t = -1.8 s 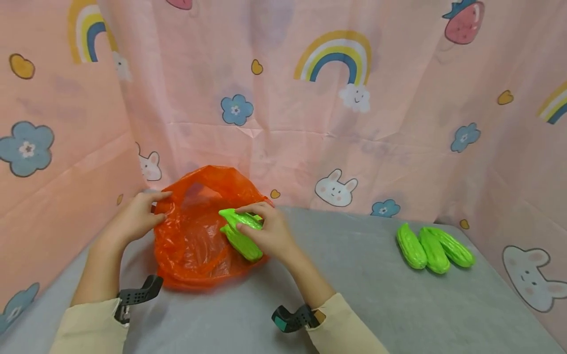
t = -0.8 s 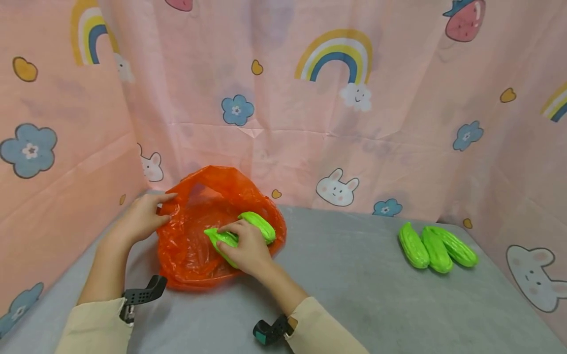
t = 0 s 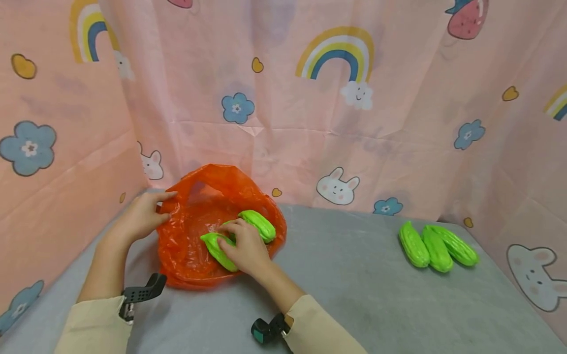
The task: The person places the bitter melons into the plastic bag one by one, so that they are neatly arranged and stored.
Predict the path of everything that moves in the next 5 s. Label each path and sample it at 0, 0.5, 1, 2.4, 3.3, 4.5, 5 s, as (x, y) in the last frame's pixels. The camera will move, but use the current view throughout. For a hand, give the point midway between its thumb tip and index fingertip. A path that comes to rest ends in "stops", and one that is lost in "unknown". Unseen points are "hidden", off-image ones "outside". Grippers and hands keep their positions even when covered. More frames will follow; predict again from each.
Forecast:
right hand: (227, 233) (234, 225) (259, 219) (343, 208) (380, 201) (420, 215) (411, 223)

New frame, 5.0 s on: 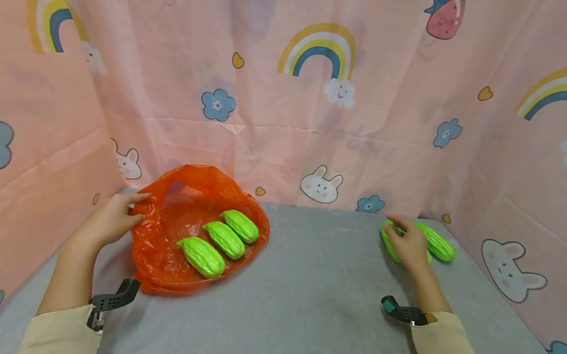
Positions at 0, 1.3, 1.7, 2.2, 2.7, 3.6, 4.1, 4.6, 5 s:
green bitter melon: (393, 243) (379, 242) (377, 243) (376, 243) (375, 238) (358, 229) (350, 229) (341, 229) (335, 226)
right hand: (393, 220) (383, 223) (380, 225) (379, 225) (377, 222) (361, 212) (352, 211) (344, 213) (337, 209)

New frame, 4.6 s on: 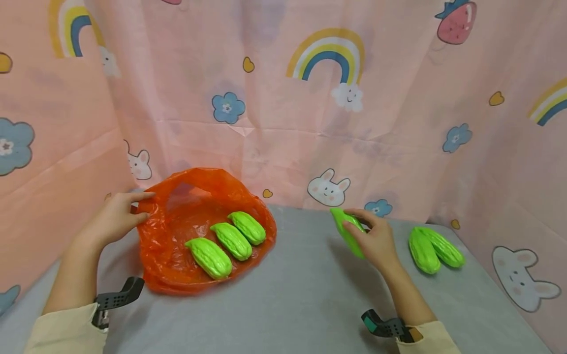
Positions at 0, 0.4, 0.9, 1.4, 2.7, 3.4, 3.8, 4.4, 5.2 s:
green bitter melon: (349, 232) (342, 229) (317, 214) (289, 209) (251, 207) (247, 217) (244, 221) (242, 225) (244, 226)
right hand: (351, 216) (344, 212) (319, 198) (289, 195) (251, 197) (246, 207) (243, 210) stops

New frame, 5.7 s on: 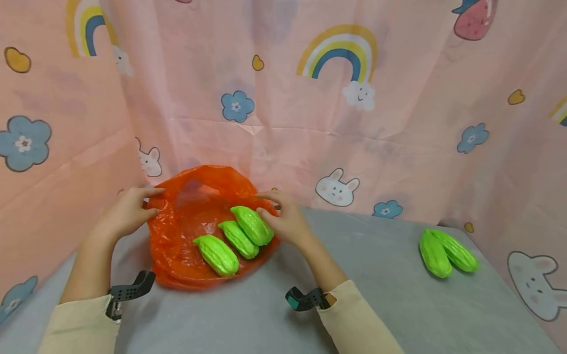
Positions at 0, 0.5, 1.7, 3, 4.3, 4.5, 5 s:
right hand: (265, 203) (285, 199) (349, 210) (413, 212) (445, 228) (445, 229) (446, 233)

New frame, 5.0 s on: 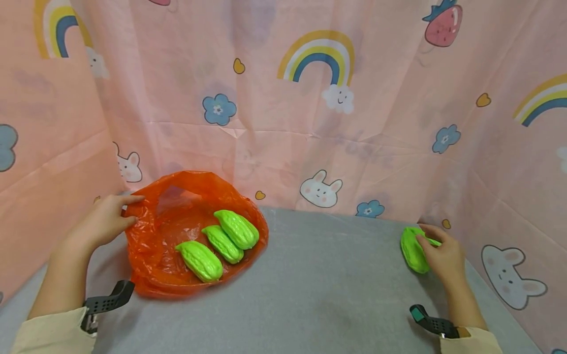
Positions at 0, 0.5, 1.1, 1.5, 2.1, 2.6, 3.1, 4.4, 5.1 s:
green bitter melon: (415, 251) (413, 250) (409, 250) (405, 249) (403, 249) (400, 242) (393, 228) (330, 209) (288, 206)
right hand: (425, 229) (424, 233) (416, 234) (409, 234) (403, 236) (401, 229) (393, 214) (334, 196) (290, 193)

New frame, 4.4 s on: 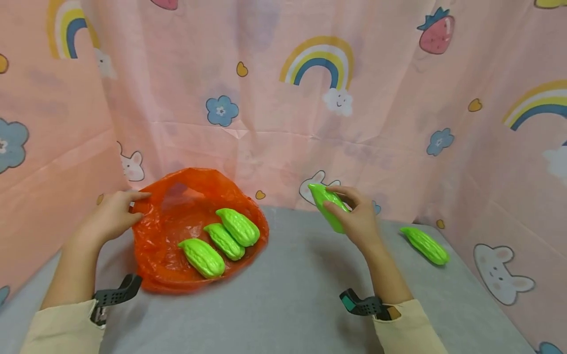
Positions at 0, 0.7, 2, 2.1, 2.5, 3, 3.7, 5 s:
green bitter melon: (330, 207) (289, 203) (234, 212) (232, 212) (224, 221) (218, 231) (217, 236) (218, 240)
right hand: (333, 195) (291, 192) (237, 203) (236, 204) (227, 213) (218, 223) (217, 228) (238, 214)

